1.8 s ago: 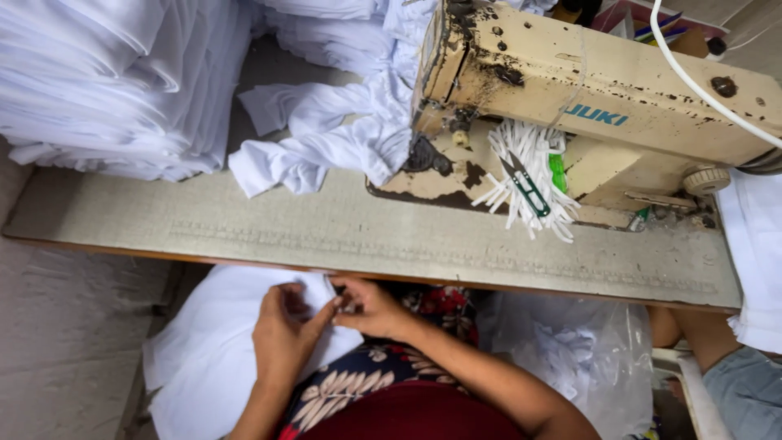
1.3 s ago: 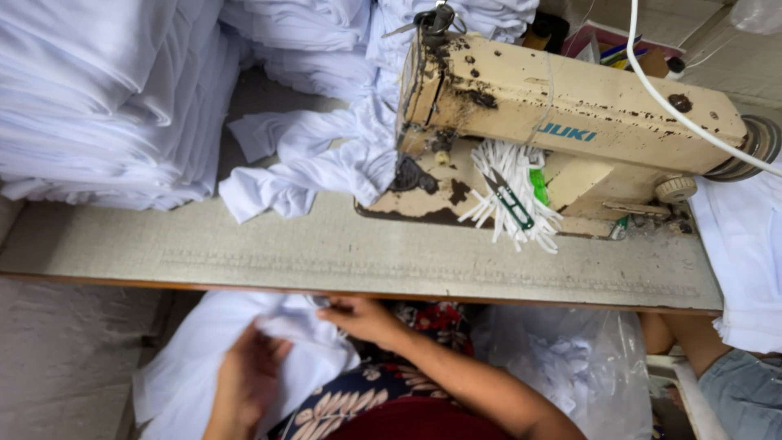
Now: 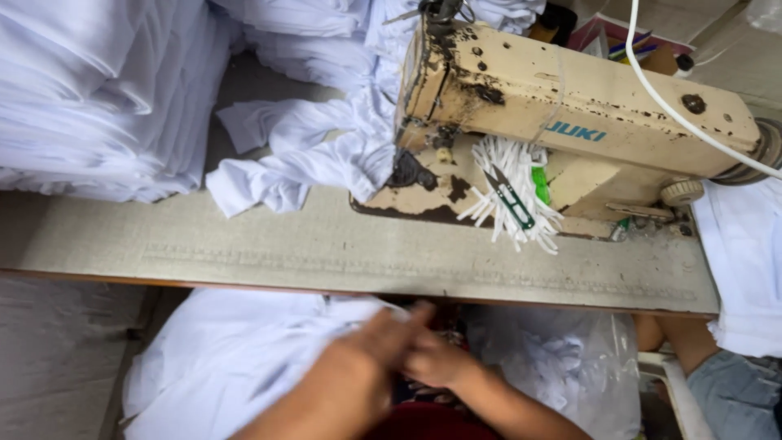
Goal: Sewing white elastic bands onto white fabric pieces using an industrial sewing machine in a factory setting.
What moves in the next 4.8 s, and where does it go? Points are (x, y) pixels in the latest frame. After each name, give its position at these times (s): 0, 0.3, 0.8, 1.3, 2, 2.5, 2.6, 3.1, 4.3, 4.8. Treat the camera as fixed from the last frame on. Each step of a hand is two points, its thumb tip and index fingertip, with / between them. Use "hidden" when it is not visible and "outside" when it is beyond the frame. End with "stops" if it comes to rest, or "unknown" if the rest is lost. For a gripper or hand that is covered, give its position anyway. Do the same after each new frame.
white fabric piece: (305, 348) (328, 347) (370, 303) (409, 270) (399, 272) stops
white elastic band: hidden hidden hidden hidden hidden (423, 224) (426, 230) (365, 229) (376, 258) (399, 206)
left hand: (388, 376)/(427, 309) (411, 377)/(447, 313) (418, 323)/(420, 252) (390, 194)/(394, 190) (389, 159)/(392, 150) (423, 210)/(435, 177) (422, 217)/(430, 177) (271, 229)/(262, 220) (385, 235)/(395, 218) (396, 175)/(397, 173)
right hand: (387, 355)/(372, 340) (367, 388)/(350, 372) (404, 330)/(399, 276) (423, 187)/(430, 192) (464, 161)/(478, 164) (420, 231)/(417, 225) (417, 237)/(419, 237) (478, 241)/(476, 229) (391, 235)/(396, 227) (409, 179)/(406, 177)

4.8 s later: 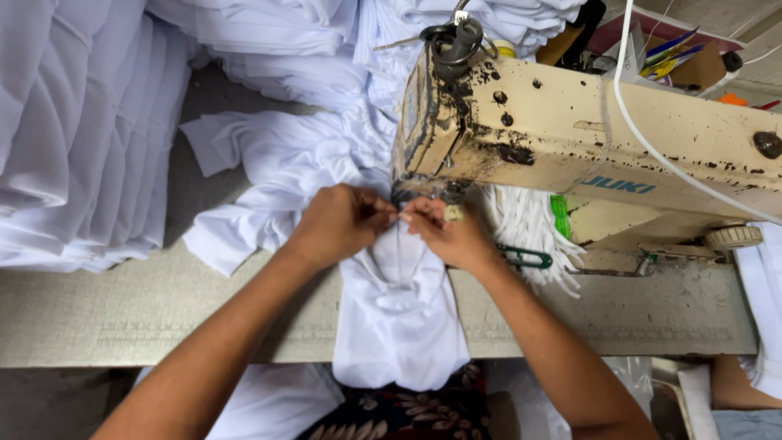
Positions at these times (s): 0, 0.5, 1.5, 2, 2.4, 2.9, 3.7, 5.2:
white fabric piece: (398, 312) (398, 312) (395, 304) (399, 309) (400, 310) (339, 299) (339, 296) (296, 284)
green thread snips: (520, 257) (520, 257) (520, 257) (520, 257) (520, 257) (495, 215) (484, 213) (527, 242)
left hand: (393, 218)/(394, 212) (392, 230)/(389, 215) (381, 214)/(390, 208) (439, 244)/(416, 191) (435, 250)/(421, 199) (388, 234)/(395, 215) (379, 248)/(405, 199) (386, 375)/(421, 332)
right hand: (409, 217)/(405, 211) (403, 231)/(413, 221) (425, 215)/(401, 204) (666, 244)/(662, 239) (645, 244)/(644, 250) (512, 225)/(508, 214) (472, 226)/(482, 203) (419, 334)/(414, 303)

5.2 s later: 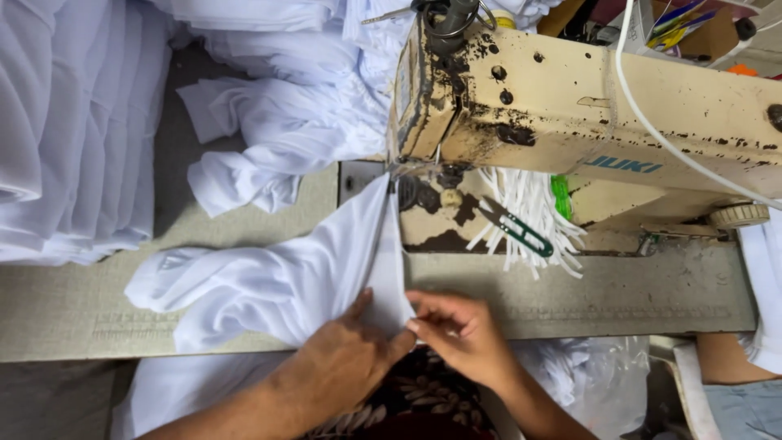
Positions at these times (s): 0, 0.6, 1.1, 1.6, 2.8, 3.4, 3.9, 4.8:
white fabric piece: (287, 279) (261, 280) (241, 239) (259, 218) (263, 262) (243, 243) (240, 243) (267, 252)
left hand: (379, 369)/(413, 325) (374, 292)/(398, 269) (360, 223)/(374, 216) (343, 270)/(341, 240) (393, 289)/(365, 279) (354, 208)/(360, 200) (369, 277)/(377, 264) (400, 301)/(340, 313)
right hand: (411, 328)/(405, 297) (395, 347)/(385, 339) (395, 246)/(386, 245) (376, 278)/(367, 246) (392, 324)/(386, 319) (389, 230)/(382, 229) (358, 328)/(379, 321) (389, 334)/(381, 325)

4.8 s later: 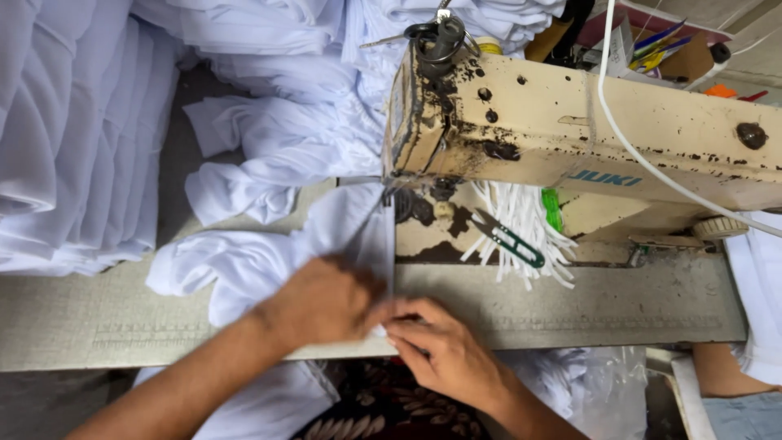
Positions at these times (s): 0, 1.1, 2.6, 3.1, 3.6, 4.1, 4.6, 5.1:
white fabric piece: (275, 257) (292, 254) (266, 246) (265, 222) stops
white fabric piece: hidden hidden hidden (249, 417) (193, 430) (262, 406) outside (254, 432)
left hand: (402, 305)/(344, 317) (399, 362)/(366, 364) (377, 249)/(384, 238) (291, 316)/(305, 313) (295, 376)/(271, 361) (199, 385)/(204, 380) outside (72, 431)/(87, 414)
right hand: (391, 337)/(384, 328) (391, 348)/(384, 332) (395, 287)/(380, 283) (370, 415)/(352, 392) (307, 387)/(311, 371) (304, 361)/(318, 364) outside (413, 431)/(394, 422)

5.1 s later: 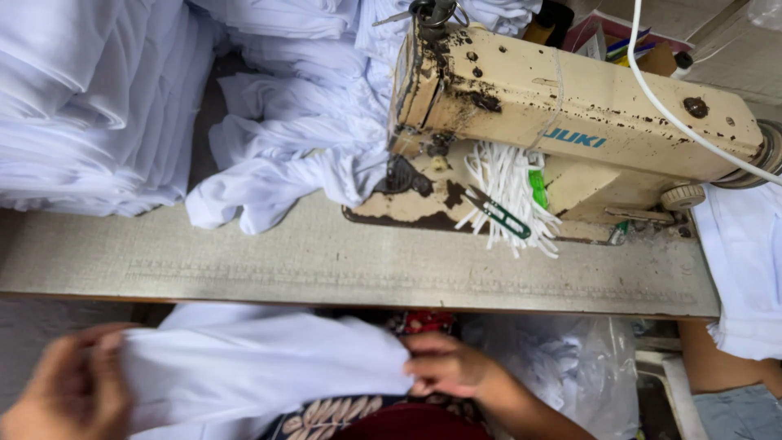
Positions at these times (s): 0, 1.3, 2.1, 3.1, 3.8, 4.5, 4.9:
white fabric piece: (263, 363) (395, 331) (393, 265) (393, 254) stops
white elastic band: hidden hidden hidden (374, 256) (369, 253) (381, 273) (394, 222)
left hand: (109, 337)/(121, 327) (368, 313)/(377, 300) (372, 162)/(368, 156) (310, 270)/(325, 266) (249, 216)/(258, 224) (384, 261)/(394, 234) (390, 196)/(395, 197)
right hand: (407, 371)/(390, 366) (419, 319)/(410, 323) (443, 178)/(450, 184) (446, 252)/(437, 244) (490, 231)/(485, 224) (389, 265)/(395, 246) (400, 206)/(396, 200)

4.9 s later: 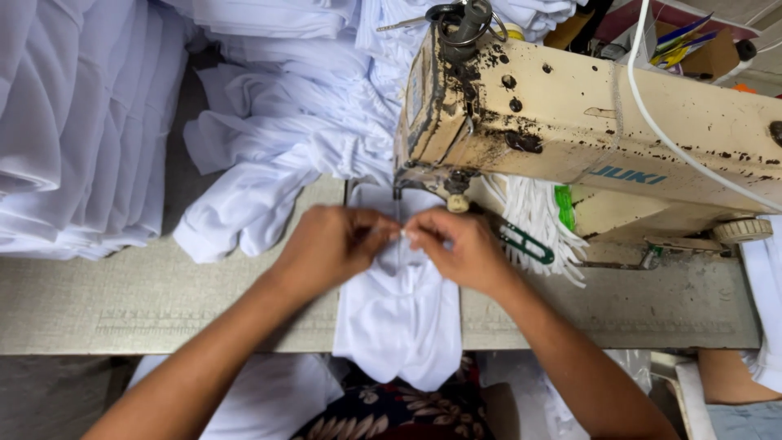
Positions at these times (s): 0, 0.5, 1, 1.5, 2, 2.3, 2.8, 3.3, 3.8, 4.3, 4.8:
white fabric piece: (398, 299) (398, 299) (401, 290) (396, 291) (397, 293) (406, 297) (402, 299) (342, 300) (341, 292) (342, 298) (346, 271)
white elastic band: (401, 257) (401, 255) (399, 242) (398, 229) (409, 229) hidden hidden hidden hidden hidden hidden
green thread snips: (522, 241) (522, 241) (522, 241) (522, 241) (522, 241) (522, 241) (520, 239) (485, 210) (425, 199) (437, 200) (537, 237)
left hand: (397, 230)/(402, 228) (393, 219)/(393, 216) (391, 219)/(395, 210) (381, 211)/(389, 206) (390, 217)/(393, 212) (439, 239)/(416, 186) (428, 231)/(422, 188) (396, 226)/(403, 216) (393, 220)/(406, 212) (392, 225)/(414, 211) (382, 326)/(383, 272)
right hand: (408, 236)/(403, 228) (409, 224)/(407, 216) (418, 223)/(405, 228) (427, 210)/(403, 204) (459, 223)/(457, 199) (667, 235)/(666, 236) (509, 247)/(515, 231) (464, 219)/(473, 197) (424, 208)/(432, 198) (436, 214)/(457, 227) (419, 244)/(420, 235)

